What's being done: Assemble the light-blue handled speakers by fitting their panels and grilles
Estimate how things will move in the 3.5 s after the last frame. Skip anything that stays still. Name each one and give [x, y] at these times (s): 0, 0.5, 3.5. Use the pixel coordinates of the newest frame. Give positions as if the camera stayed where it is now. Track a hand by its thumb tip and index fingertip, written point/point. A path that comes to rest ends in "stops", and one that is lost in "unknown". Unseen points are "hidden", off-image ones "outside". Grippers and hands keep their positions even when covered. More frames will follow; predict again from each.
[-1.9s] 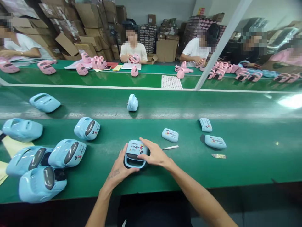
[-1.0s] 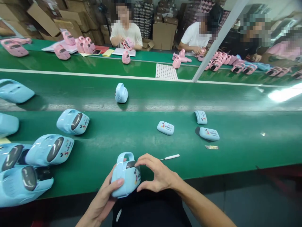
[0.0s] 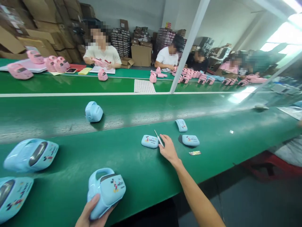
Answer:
light-blue Mickey front panel: [125, 225] outside outside
right hand: [160, 145]/[158, 136] outside/[125, 221] [139, 204]/[134, 202]

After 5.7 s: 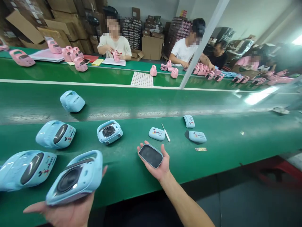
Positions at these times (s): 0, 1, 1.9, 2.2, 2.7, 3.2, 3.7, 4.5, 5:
light-blue handled speaker: hidden [120, 174] [119, 173] [117, 180] [121, 169] [124, 170] [123, 173] [119, 174] [118, 177]
light-blue Mickey front panel: [151, 155] [127, 173] [120, 174] [114, 184] [116, 171] [121, 172] [126, 173] [123, 174] [124, 176]
right hand: [160, 143]/[147, 142] [116, 198]/[119, 163] [124, 199]/[116, 159] [125, 204]/[119, 158] [128, 171]/[121, 153] [126, 194]/[120, 155] [124, 202]/[115, 161] [123, 202]/[113, 161] [125, 202]/[111, 167]

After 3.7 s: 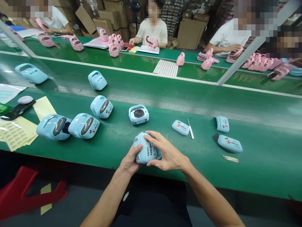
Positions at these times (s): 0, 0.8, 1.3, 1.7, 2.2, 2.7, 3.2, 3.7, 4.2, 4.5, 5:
light-blue handled speaker: [147, 148] [143, 148] [142, 149] [144, 151] [142, 136] [152, 144] [151, 141] [150, 141] [145, 139] [143, 140] [151, 134]
light-blue Mickey front panel: [149, 149] [147, 149] [148, 151] [148, 153] [141, 140] [150, 153] [149, 150] [148, 149] [149, 145] [147, 147] [152, 140]
left hand: [144, 143]/[143, 135] [137, 138]/[142, 134] [146, 146]/[140, 135] [146, 146]/[142, 136] [140, 140]/[135, 128] [150, 144]/[147, 131] [142, 137]/[145, 135] [139, 137]/[142, 133] [146, 153]/[135, 131] [144, 150]/[132, 133] [143, 145]/[139, 126]
right hand: [146, 170]/[142, 136] [145, 170]/[142, 135] [146, 171]/[140, 140] [145, 175]/[138, 140] [160, 142]/[158, 126] [159, 152]/[160, 133] [152, 150]/[162, 128] [155, 148]/[161, 128] [153, 156]/[160, 135] [147, 159]/[155, 141] [161, 144]/[158, 128]

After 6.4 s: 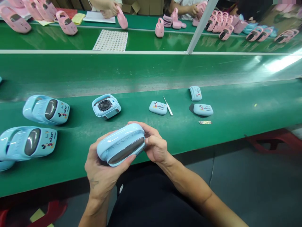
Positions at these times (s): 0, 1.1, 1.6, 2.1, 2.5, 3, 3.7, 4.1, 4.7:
light-blue handled speaker: [121, 145] [120, 141] [126, 135] [126, 133] [134, 131] [149, 125] [146, 125] [145, 123] [139, 123]
light-blue Mickey front panel: hidden [127, 152] [128, 145] hidden hidden hidden hidden hidden [143, 132]
left hand: [136, 152]/[114, 138] [117, 148]/[111, 136] [102, 133]/[119, 128] [104, 128]/[119, 130] [137, 142]/[125, 121] [155, 132]/[141, 114] [140, 124]/[141, 116] [128, 115]/[141, 117] [119, 114]/[132, 119]
right hand: [145, 144]/[128, 125] [123, 153]/[125, 123] [129, 147]/[136, 124] [124, 147]/[133, 124] [135, 144]/[133, 120] [163, 114]/[149, 117] [163, 115]/[149, 118] [161, 116]/[149, 118] [158, 116]/[146, 114]

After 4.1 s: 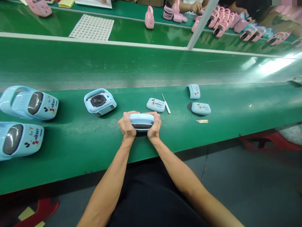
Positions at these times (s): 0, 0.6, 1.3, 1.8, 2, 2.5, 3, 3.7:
light-blue handled speaker: [142, 122] [135, 122] [141, 123] [138, 126] [135, 126] [135, 120] [135, 121] [140, 105]
light-blue Mickey front panel: hidden [139, 131] [146, 132] hidden hidden hidden [135, 129] [137, 112]
left hand: [124, 113]/[138, 115] [114, 111]/[127, 116] [146, 130]/[133, 112] [139, 135]/[133, 118] [123, 123]/[132, 117] [118, 112]/[131, 115] [121, 111]/[129, 113] [115, 119]/[119, 122]
right hand: [159, 115]/[145, 116] [156, 114]/[143, 112] [155, 112]/[144, 114] [155, 114]/[140, 116] [151, 119]/[140, 117] [147, 112]/[140, 116] [142, 108]/[143, 116] [136, 92]/[138, 97]

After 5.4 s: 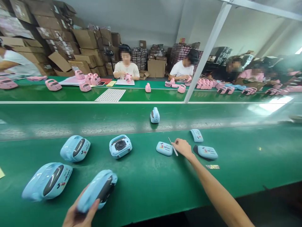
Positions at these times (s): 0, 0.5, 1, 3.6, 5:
light-blue handled speaker: hidden [105, 184] [105, 189] hidden [89, 187]
light-blue Mickey front panel: [164, 148] [163, 148] [163, 152] [179, 139] [180, 144]
light-blue panel with black lining: hidden hidden hidden [146, 151] [158, 159]
right hand: [173, 144]/[175, 147] [165, 156]/[162, 142] [171, 159]/[159, 148] [180, 148]/[176, 134] [158, 154]/[156, 153]

